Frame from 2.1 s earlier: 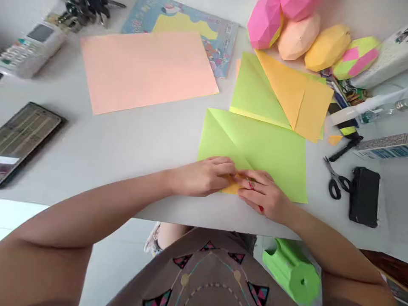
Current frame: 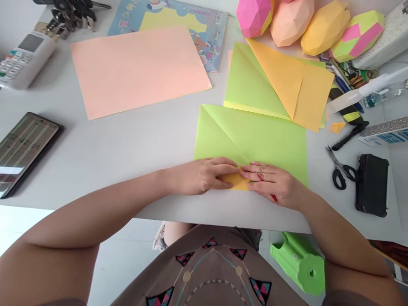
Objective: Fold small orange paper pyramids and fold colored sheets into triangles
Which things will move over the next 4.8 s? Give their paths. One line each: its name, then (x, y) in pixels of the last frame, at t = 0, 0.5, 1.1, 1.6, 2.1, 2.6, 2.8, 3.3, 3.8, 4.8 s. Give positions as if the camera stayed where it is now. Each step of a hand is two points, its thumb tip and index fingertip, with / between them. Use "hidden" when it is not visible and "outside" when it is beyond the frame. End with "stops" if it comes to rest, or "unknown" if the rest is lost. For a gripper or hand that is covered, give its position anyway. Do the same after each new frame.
small folded orange paper: (235, 181) (235, 181) (237, 181) (238, 181) (240, 181) (243, 179) (243, 177) stops
red pen: (269, 191) (269, 191) (269, 191) (270, 191) (270, 192) (331, 188) outside (284, 209) (279, 209) (280, 208)
left hand: (222, 181)/(232, 189) (222, 181)/(231, 187) (220, 181)/(232, 189) (219, 179)/(232, 189) (224, 184)/(236, 192) (231, 188)/(241, 192) (231, 189)/(239, 192) (231, 189)/(247, 193) stops
right hand: (254, 187)/(246, 191) (254, 187)/(245, 191) (255, 187)/(248, 194) (256, 187)/(248, 193) (255, 187)/(248, 192) (297, 165)/(285, 167) outside/(363, 157) (262, 199)/(267, 203) (258, 197)/(262, 203) (259, 197)/(263, 204)

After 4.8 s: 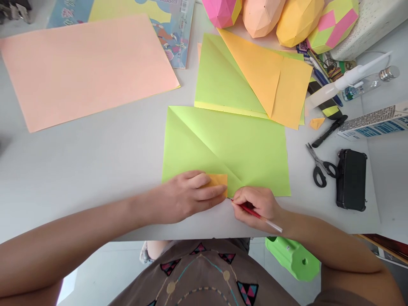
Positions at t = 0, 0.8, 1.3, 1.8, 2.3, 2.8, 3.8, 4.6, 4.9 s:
small folded orange paper: (217, 182) (212, 180) (214, 178) (162, 109) (157, 104) (154, 108) (216, 137) stops
creased green paper sheet: (228, 151) (228, 151) (235, 154) (227, 165) (240, 147) (258, 82) (267, 75) stops
red pen: (256, 215) (303, 163) (288, 162) (281, 176) hidden hidden (235, 143) hidden hidden
all-pink faceted paper egg: outside outside outside outside outside outside outside (256, 59) (257, 53)
left hand: (203, 197)/(224, 200) (205, 182)/(202, 179) (205, 188)/(202, 177) (143, 112)/(144, 121) (139, 106)/(143, 114) (135, 113)/(135, 123) (132, 98)/(119, 70) (128, 99)/(120, 81) (129, 97)/(127, 84)
right hand: (237, 204)/(239, 212) (294, 147)/(276, 149) (273, 158)/(278, 144) (274, 169)/(277, 156) (313, 167)/(310, 157) (295, 99)/(297, 93) (218, 140)/(220, 144) (247, 71)/(270, 28) (255, 66)/(270, 26)

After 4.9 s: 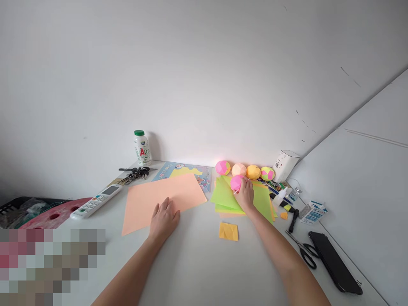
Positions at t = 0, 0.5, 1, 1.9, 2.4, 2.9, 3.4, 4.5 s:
all-pink faceted paper egg: (237, 183) (225, 174) (210, 164) (201, 164) (195, 168) (205, 165) stops
left hand: (175, 210)/(174, 203) (181, 211)/(175, 204) (182, 212)/(176, 205) (183, 214)/(181, 207) (183, 213)/(181, 208) (183, 213)/(182, 208) (182, 213)/(182, 209) (185, 217)/(183, 211)
right hand: (238, 190)/(240, 178) (228, 182)/(226, 174) (209, 168)/(205, 162) (213, 174)/(215, 166) (200, 173)/(198, 167) (202, 170)/(203, 159) (205, 168)/(206, 158) (207, 182)/(205, 171)

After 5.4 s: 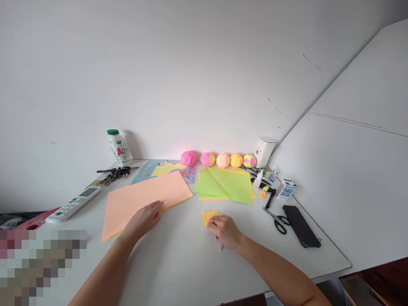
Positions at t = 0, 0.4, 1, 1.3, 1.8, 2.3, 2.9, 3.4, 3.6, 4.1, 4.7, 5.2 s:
small folded orange paper: (210, 218) (211, 218) (228, 214) (239, 213) (255, 210) stops
red pen: (217, 234) (215, 232) (232, 225) (253, 203) (223, 243) (244, 245) (252, 213) (234, 252) (235, 238) (233, 219) stops
peach paper sheet: (145, 201) (146, 201) (137, 200) (159, 222) (195, 232) (211, 235) (225, 248) (219, 249) (217, 248) (226, 246) (224, 247) (223, 244)
left hand: (156, 213)/(164, 205) (155, 211)/(162, 207) (147, 201)/(150, 202) (178, 220)/(182, 224) unknown
right hand: (219, 228)/(215, 234) (219, 229)/(213, 232) (238, 223)/(230, 224) (246, 213)/(243, 212) (218, 247)/(216, 255) (235, 260)/(234, 249) (241, 213)/(240, 217) (220, 251)/(238, 252) (223, 235)/(237, 241) (224, 222)/(226, 215) (222, 216)/(231, 220) (220, 214)/(228, 221)

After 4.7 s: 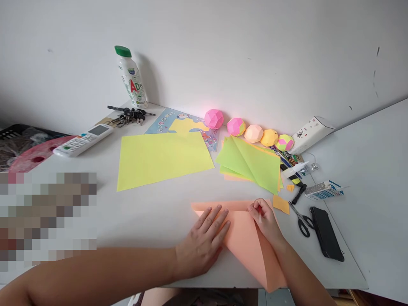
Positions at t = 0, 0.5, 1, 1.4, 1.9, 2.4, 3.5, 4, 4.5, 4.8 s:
small folded orange paper: (281, 204) (281, 204) (281, 204) (281, 204) (279, 204) (220, 204) (211, 209) stops
red pen: (260, 213) (261, 213) (264, 216) (266, 223) (286, 222) (229, 222) (227, 221) (226, 218) stops
peach paper sheet: (246, 239) (246, 237) (238, 260) (237, 252) (247, 241) stops
left hand: (216, 242)/(230, 225) (219, 243)/(230, 218) (210, 221)/(217, 219) (215, 224)/(219, 218) (218, 250)/(223, 216) (222, 256)/(221, 235) (220, 254)/(211, 217) (212, 239)/(211, 218) (208, 237)/(211, 217) (209, 237)/(211, 217)
right hand: (249, 205)/(256, 211) (250, 204)/(254, 213) (254, 208)/(252, 213) (257, 216)/(253, 218) (283, 213)/(281, 217) (236, 209)/(231, 215) (220, 214)/(213, 213) stops

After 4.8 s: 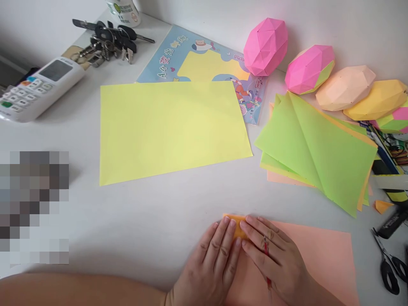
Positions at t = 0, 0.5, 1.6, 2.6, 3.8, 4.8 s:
small folded orange paper: (237, 225) (234, 225) (230, 231) (226, 232) stops
red pen: (268, 263) (267, 262) (257, 250) (254, 252) (253, 255) (249, 243)
left hand: (234, 270)/(240, 237) (236, 280)/(239, 243) outside/(240, 262) outside/(240, 263) outside/(240, 264) outside/(240, 261)
right hand: (259, 253)/(240, 241) (260, 251)/(240, 241) (255, 244)/(239, 247) (251, 238)/(229, 233) (249, 244)/(228, 235) (241, 243)/(226, 235)

